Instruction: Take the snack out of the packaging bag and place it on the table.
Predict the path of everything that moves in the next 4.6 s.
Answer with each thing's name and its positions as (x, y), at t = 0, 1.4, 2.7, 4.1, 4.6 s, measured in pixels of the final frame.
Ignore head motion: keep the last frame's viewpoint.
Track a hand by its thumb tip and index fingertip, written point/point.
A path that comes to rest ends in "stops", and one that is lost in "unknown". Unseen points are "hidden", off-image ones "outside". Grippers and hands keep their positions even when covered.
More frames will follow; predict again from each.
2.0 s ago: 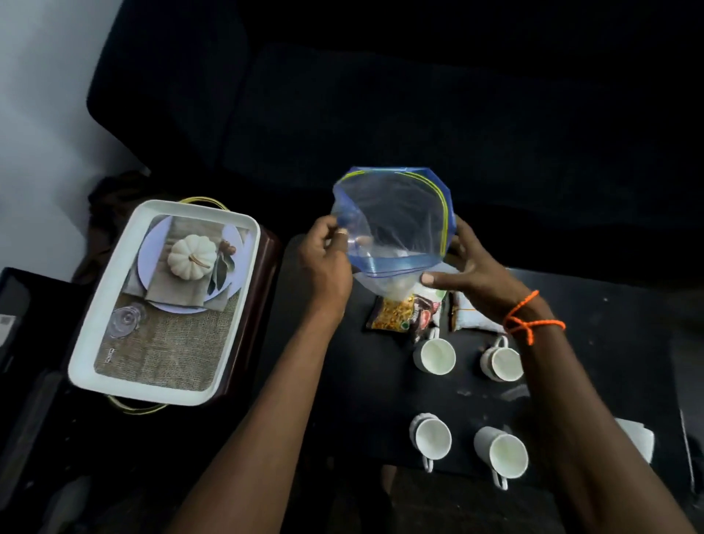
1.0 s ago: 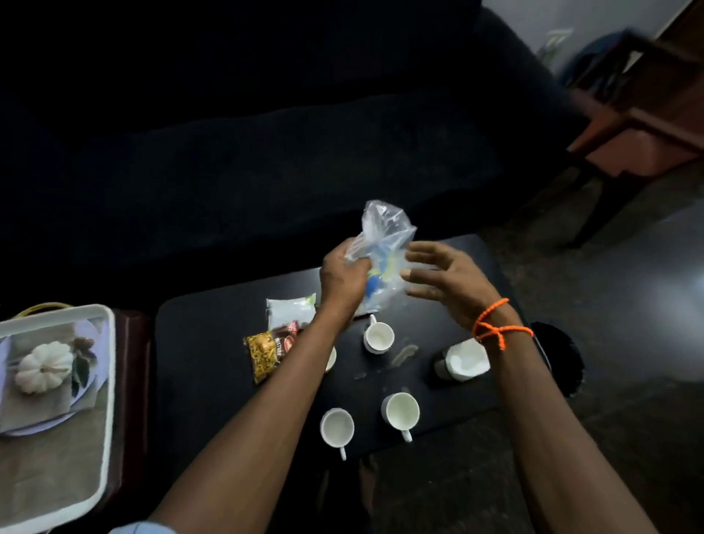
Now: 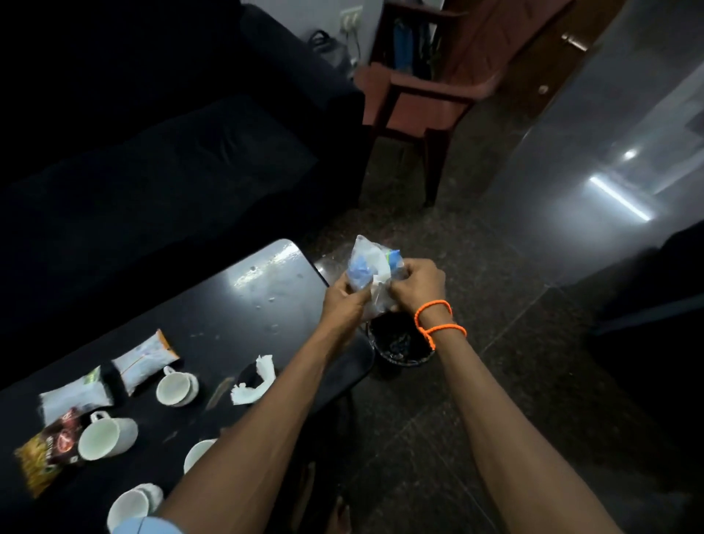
orange snack packet: (145, 360) (145, 360) (144, 350) (181, 325) (182, 325)
left hand: (378, 286)/(372, 275) (356, 298)/(353, 286) (103, 348)/(131, 358) (172, 344)/(159, 320) (38, 386)/(45, 418)
right hand: (391, 284)/(388, 281) (363, 297)/(366, 274) (131, 358)/(142, 346) (181, 332)/(176, 315) (68, 400)/(98, 377)

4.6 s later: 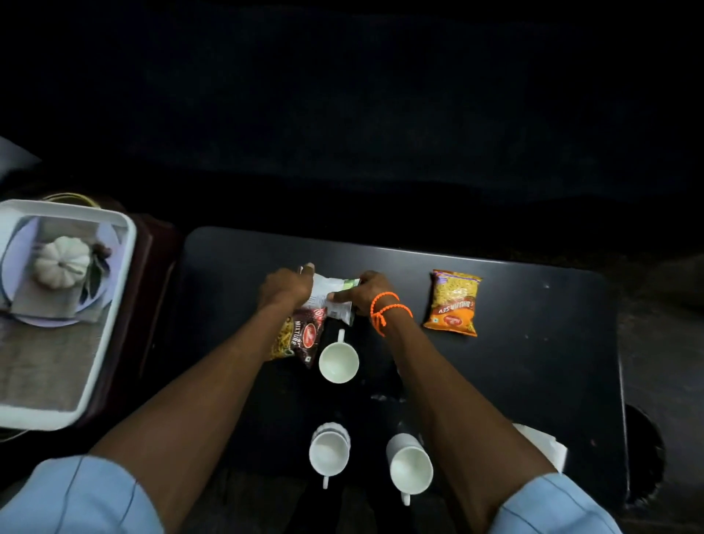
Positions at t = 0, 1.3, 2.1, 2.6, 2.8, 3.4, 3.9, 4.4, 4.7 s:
green snack packet: (328, 295) (376, 293) (377, 287) stops
brown and yellow snack packet: (297, 335) (297, 335) (297, 335) (289, 328) (296, 308) (304, 287) stops
left hand: (312, 264)/(294, 291) (377, 296)/(362, 263) (286, 284)/(261, 288) (286, 280)/(284, 293) (287, 260)/(295, 269) (295, 282)/(274, 253) (278, 286)/(270, 266) (290, 294)/(284, 270) (297, 288)/(282, 261)
right hand: (331, 301)/(351, 289) (378, 300)/(375, 271) (334, 286)/(334, 264) (289, 327)/(298, 297) (298, 305)/(312, 283) (321, 294)/(318, 273) (304, 301)/(304, 269) (297, 295)/(298, 274) (339, 267)/(336, 251)

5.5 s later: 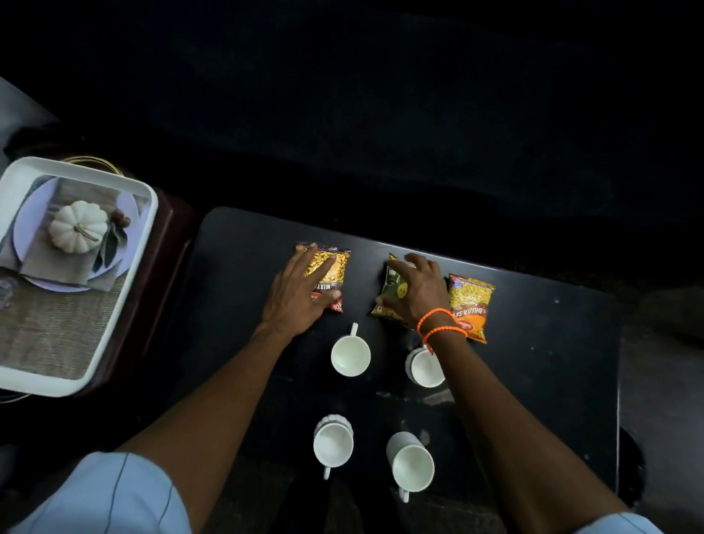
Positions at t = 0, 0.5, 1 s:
left hand: (336, 290)/(328, 256) (329, 295)/(321, 258) (325, 267)/(317, 236)
right hand: (382, 299)/(392, 260) (390, 307)/(391, 267) (382, 278)/(405, 246)

